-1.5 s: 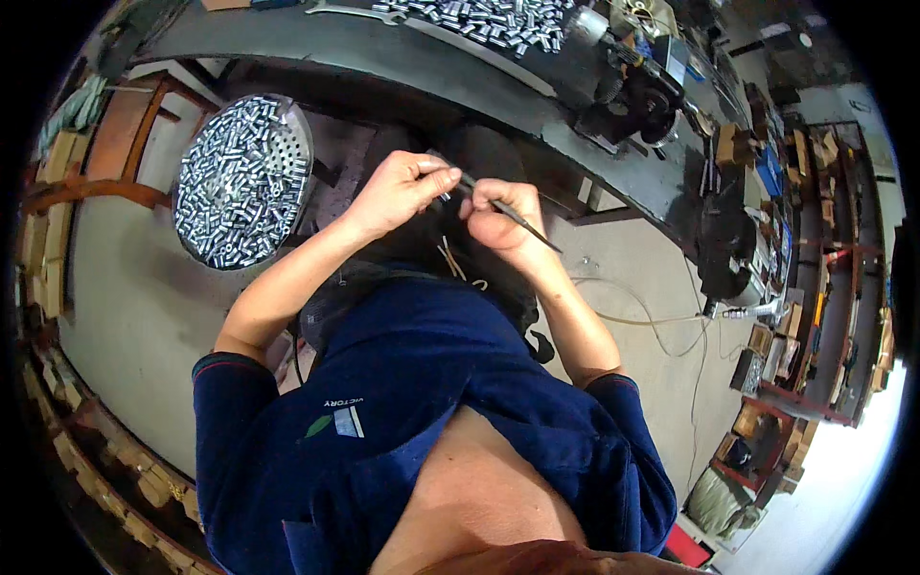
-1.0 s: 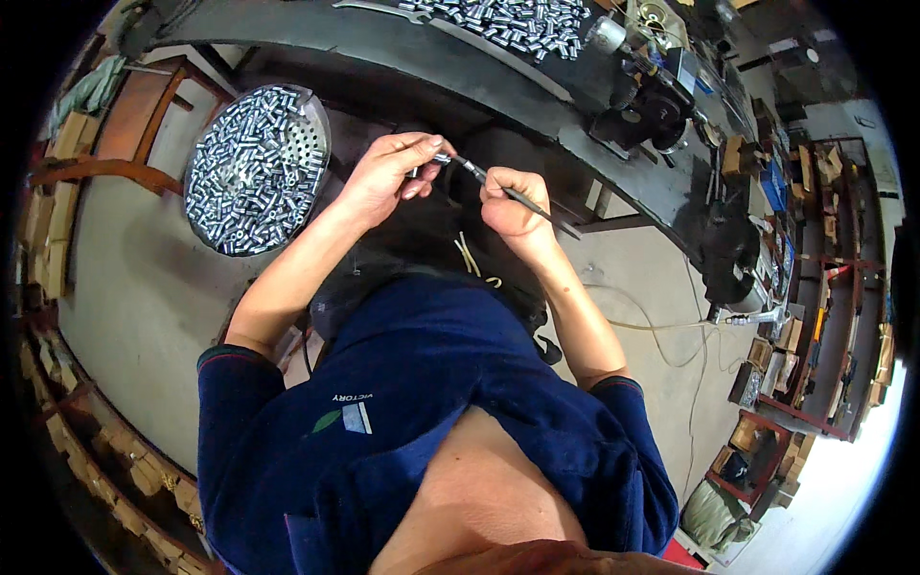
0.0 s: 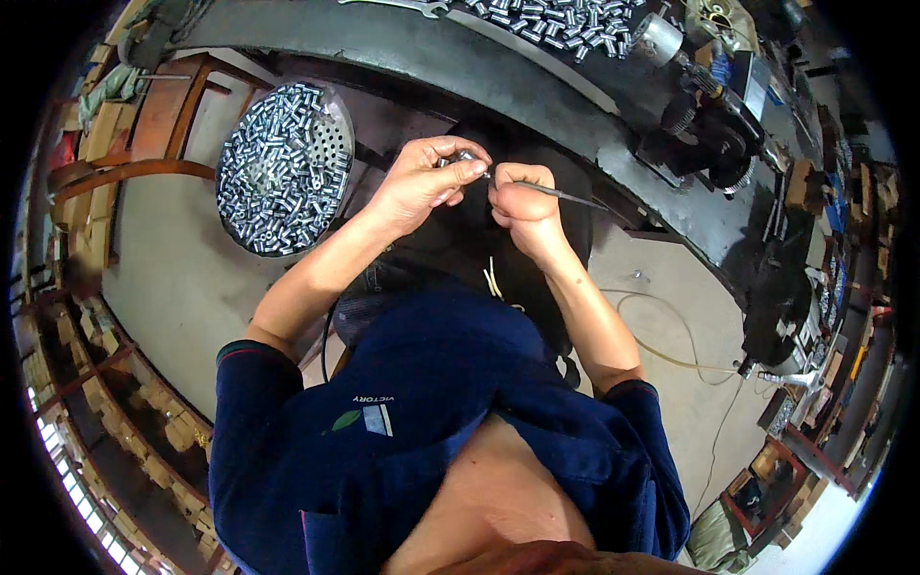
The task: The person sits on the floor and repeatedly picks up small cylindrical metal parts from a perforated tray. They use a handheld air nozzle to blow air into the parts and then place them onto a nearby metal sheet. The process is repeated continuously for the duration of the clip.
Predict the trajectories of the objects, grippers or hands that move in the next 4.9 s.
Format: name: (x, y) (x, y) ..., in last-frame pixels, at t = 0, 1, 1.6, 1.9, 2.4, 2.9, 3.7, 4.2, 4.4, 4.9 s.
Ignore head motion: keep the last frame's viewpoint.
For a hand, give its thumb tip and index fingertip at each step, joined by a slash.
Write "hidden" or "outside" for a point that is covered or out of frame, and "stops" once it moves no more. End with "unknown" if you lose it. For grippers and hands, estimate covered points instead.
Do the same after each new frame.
long thin metal file: (529, 185) (523, 198) (501, 191) (480, 175) (513, 204) (517, 193) (511, 197) (493, 174) (484, 159) (502, 159)
small metal-tipped hand tool: (489, 174) (494, 190) (465, 188) (441, 172) (476, 202) (499, 192) (472, 192) (448, 165) (441, 152) (463, 156)
small cylindrical metal part: (466, 157) (427, 141) (412, 161) (409, 162) (384, 149) (411, 144) (402, 133) (422, 150) (433, 150) (407, 137)
left hand: (483, 164)/(488, 161) (426, 144)/(432, 131) (416, 170)/(414, 152) (413, 171)/(415, 149) (389, 153)/(390, 139) (407, 151)/(415, 131) (404, 142)/(404, 126) (414, 160)/(427, 136) (433, 161)/(445, 141) (411, 146)/(414, 129)
right hand: (497, 196)/(520, 205) (502, 224)/(540, 215) (483, 210)/(518, 211) (458, 192)/(484, 194) (494, 233)/(530, 223) (511, 223)/(540, 225) (492, 222)/(525, 213) (469, 188)/(493, 194) (460, 173)/(481, 181) (476, 176)/(501, 182)

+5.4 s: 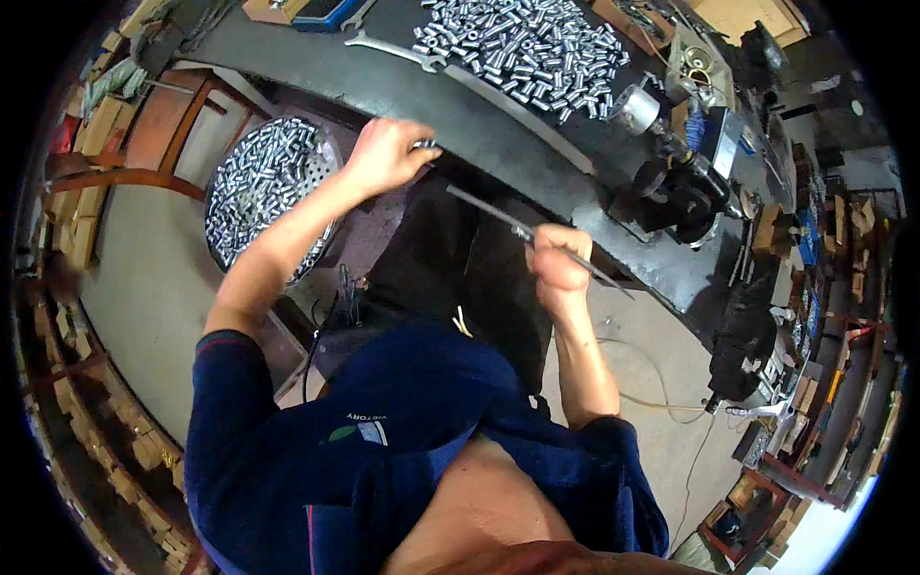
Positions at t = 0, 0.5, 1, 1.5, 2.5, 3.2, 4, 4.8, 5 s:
long thin metal file: (543, 240) (538, 262) (520, 246) (514, 250) (480, 261) (498, 248) (500, 257) (504, 244) (513, 247)
small metal-tipped hand tool: (522, 233) (516, 254) (486, 232) (483, 237) (454, 237) (472, 228) (472, 237) (485, 236) (493, 246)
small cylindrical metal part: (427, 144) (513, 1) hidden hidden hidden hidden hidden hidden hidden
small cylindrical metal part: hidden hidden (431, 191) (436, 212) (437, 227) (474, 184) (459, 227) (453, 185) (499, 199)
left hand: (437, 154)/(429, 136) (520, 12)/(525, 4) (433, 206)/(447, 185) (427, 203)/(437, 195) (440, 236)/(446, 223) (457, 175)/(475, 173) (462, 222)/(466, 223) (444, 181)/(455, 173) (480, 189)/(499, 188)
right hand: (531, 256)/(548, 268) (527, 273)/(540, 286) (500, 254)/(522, 262) (498, 261)/(519, 266) (454, 264)/(471, 265) (477, 251)/(488, 263) (478, 263)/(497, 274) (492, 258)/(508, 273) (488, 250)/(500, 266)

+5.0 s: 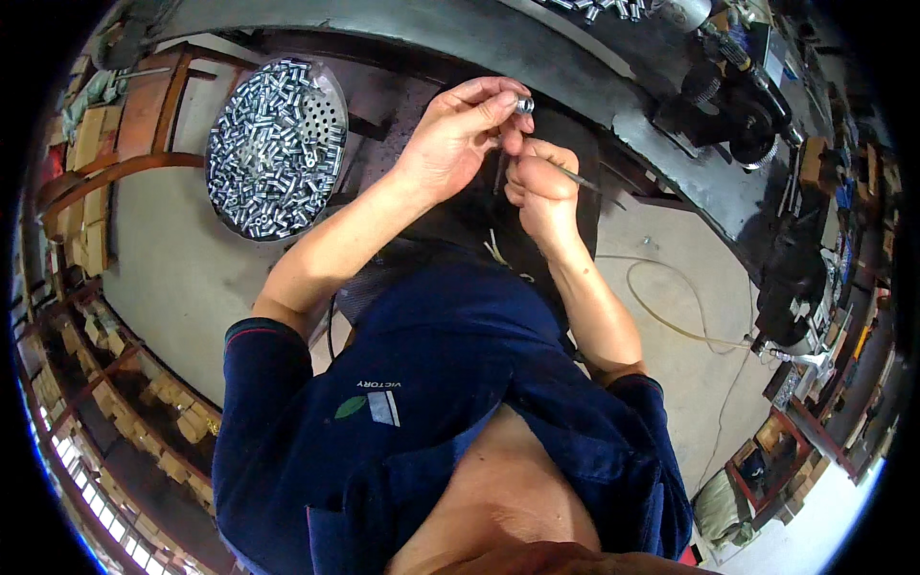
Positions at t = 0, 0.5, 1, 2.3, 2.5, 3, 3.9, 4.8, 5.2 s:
long thin metal file: (546, 161) (572, 204) (763, 447) (555, 272) (535, 249) (526, 248) (522, 234) (545, 254) (538, 227)
small metal-tipped hand tool: (522, 161) (545, 189) hidden hidden hidden hidden hidden hidden hidden
silver air blow gun: (805, 359) (805, 359) (805, 359) (516, 245) (501, 242) (489, 235) (490, 217) (513, 236) (514, 202)
small cylindrical metal part: (525, 105) (498, 67) (389, 74) (480, 92) (474, 118) (409, 109) (408, 133) stops
left hand: (501, 95)/(524, 93) (475, 56)/(493, 53) (376, 70)/(389, 67) (466, 83)/(486, 84) (463, 98)/(477, 103) (399, 91)/(413, 100) (413, 110)/(416, 130) (408, 129)/(412, 139) (408, 122)/(412, 137)
right hand: (517, 166)/(532, 184) (554, 215)/(566, 230) (780, 428)/(772, 433) (521, 286)/(554, 280) (501, 265)/(534, 265) (498, 263)/(522, 260) (495, 243)/(514, 243) (523, 270)/(533, 261) (508, 244)/(522, 230)

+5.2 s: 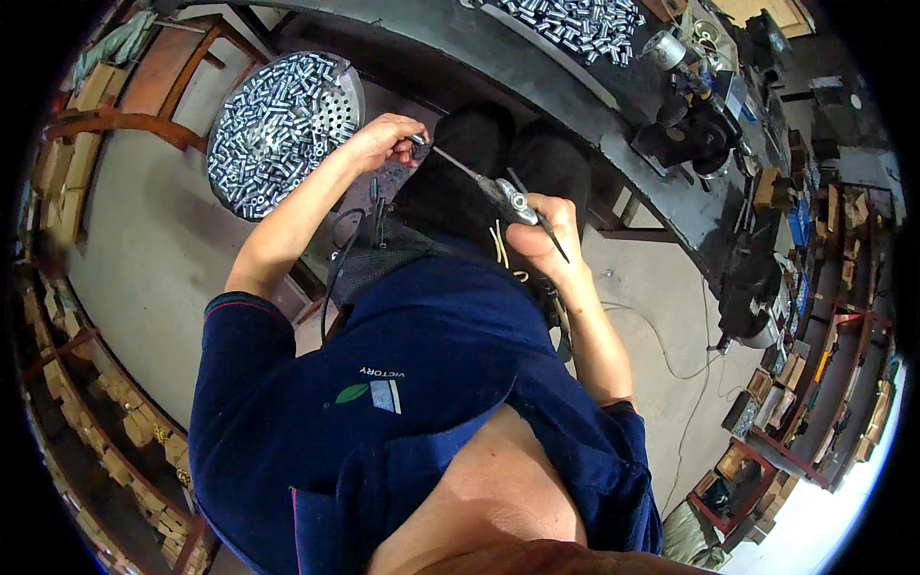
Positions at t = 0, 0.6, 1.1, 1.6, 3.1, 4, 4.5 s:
long thin metal file: (538, 216) (556, 153) (561, 146) (537, 139) (558, 159) (561, 184) (535, 189)
small metal-tipped hand tool: hidden (530, 131) (515, 122) (501, 114) (528, 147) (535, 167) (513, 174)
silver air blow gun: (513, 200) (469, 190) stops
small cylindrical metal part: (418, 141) (471, 86) (535, 83) (486, 102) (439, 88) outside hidden
left hand: (424, 126)/(424, 140) (457, 73)/(477, 77) (524, 62)/(545, 75) (483, 91)/(493, 99) (436, 98)/(447, 83) outside (334, 117)/(339, 107)
right hand: (512, 228)/(522, 220) (527, 163)/(555, 177) (522, 141)/(538, 160) (510, 149)/(538, 154) (545, 179)/(571, 183) (541, 191)/(569, 201) (517, 192)/(543, 203)

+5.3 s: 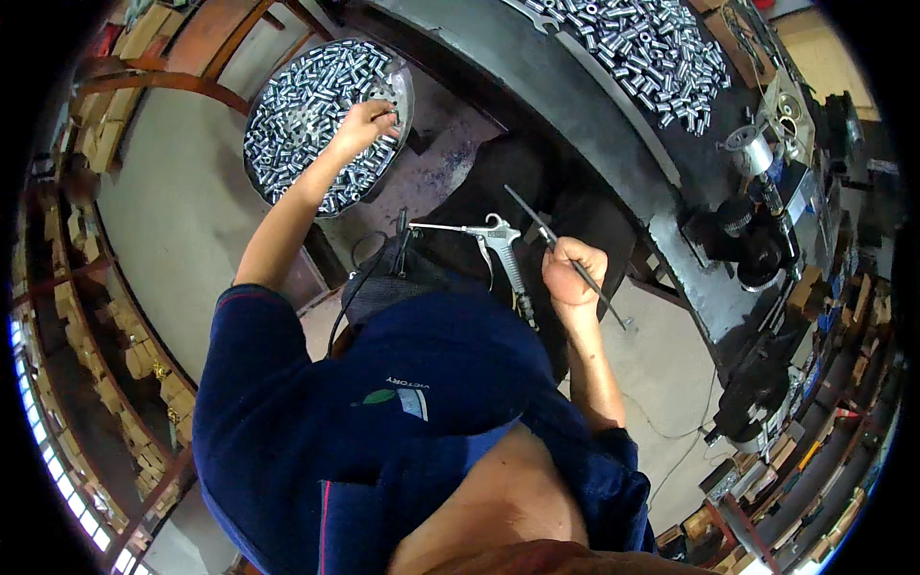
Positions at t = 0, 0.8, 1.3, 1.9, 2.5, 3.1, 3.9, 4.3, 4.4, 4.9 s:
long thin metal file: (566, 256) (545, 235) (537, 240) (543, 240) (561, 226) (561, 244) (581, 262) (566, 265) stops
small metal-tipped hand tool: (548, 237) (513, 202) (517, 207) (518, 201) (538, 205) (523, 219) (561, 242) (550, 249) (548, 244) (552, 241)
small cylindrical metal part: (391, 112) (482, 180) (503, 194) (510, 191) (492, 157) (481, 161) hidden hidden hidden hidden
left hand: (396, 120)/(399, 113) (477, 156)/(496, 181) (511, 204)/(519, 196) (518, 186)/(521, 192) (498, 173)/(505, 161) (478, 169)/(493, 151) outside (358, 120)/(367, 107) (346, 137)/(355, 122) (388, 117)/(390, 117)
right hand: (548, 255)/(570, 272) (516, 242)/(547, 243) (516, 244)/(535, 246) (516, 240)/(537, 247) (540, 236)/(560, 247) (531, 249)/(558, 259) (555, 275)/(576, 285) (550, 275)/(570, 286) (549, 269)/(569, 282) (551, 265)/(573, 280)

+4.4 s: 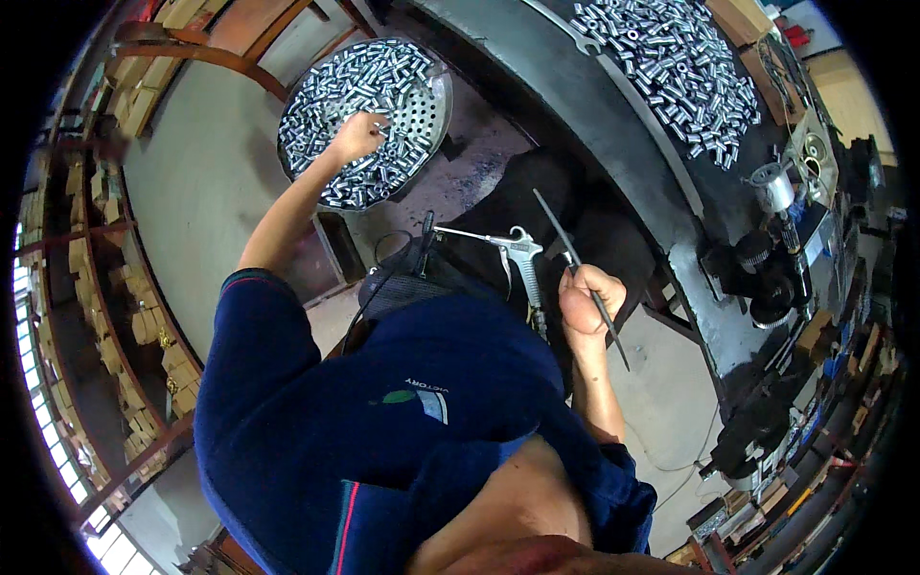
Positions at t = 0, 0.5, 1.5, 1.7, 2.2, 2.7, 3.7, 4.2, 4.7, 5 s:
long thin metal file: (584, 277) (591, 279) (562, 252) (560, 248) (570, 234) (613, 273) (607, 276) (606, 263) (636, 280) (622, 265)
small metal-tipped hand tool: (569, 260) (573, 257) (543, 218) (542, 213) (554, 210) (595, 253) (579, 248) (585, 238) (621, 253) hidden
small cylindrical metal part: hidden (421, 114) (532, 202) (531, 198) (547, 191) (518, 144) (521, 165) (532, 169) hidden hidden
left hand: (379, 134)/(389, 120) (423, 119)/(425, 119) (538, 204)/(543, 202) (536, 206)/(543, 202) (555, 203)/(557, 204) (523, 156)/(534, 145) (514, 175)/(530, 156) (529, 177)/(545, 162) (694, 49)/(703, 32) (623, 217)/(613, 221)
right hand: (567, 285)/(586, 299) (570, 281)/(591, 298) (540, 256)/(557, 260) (536, 245)/(553, 253) (549, 235)/(549, 241) (592, 272)/(611, 300) (579, 278)/(607, 303) (586, 265)/(604, 281) (615, 275)/(633, 302) (600, 248)/(605, 265)

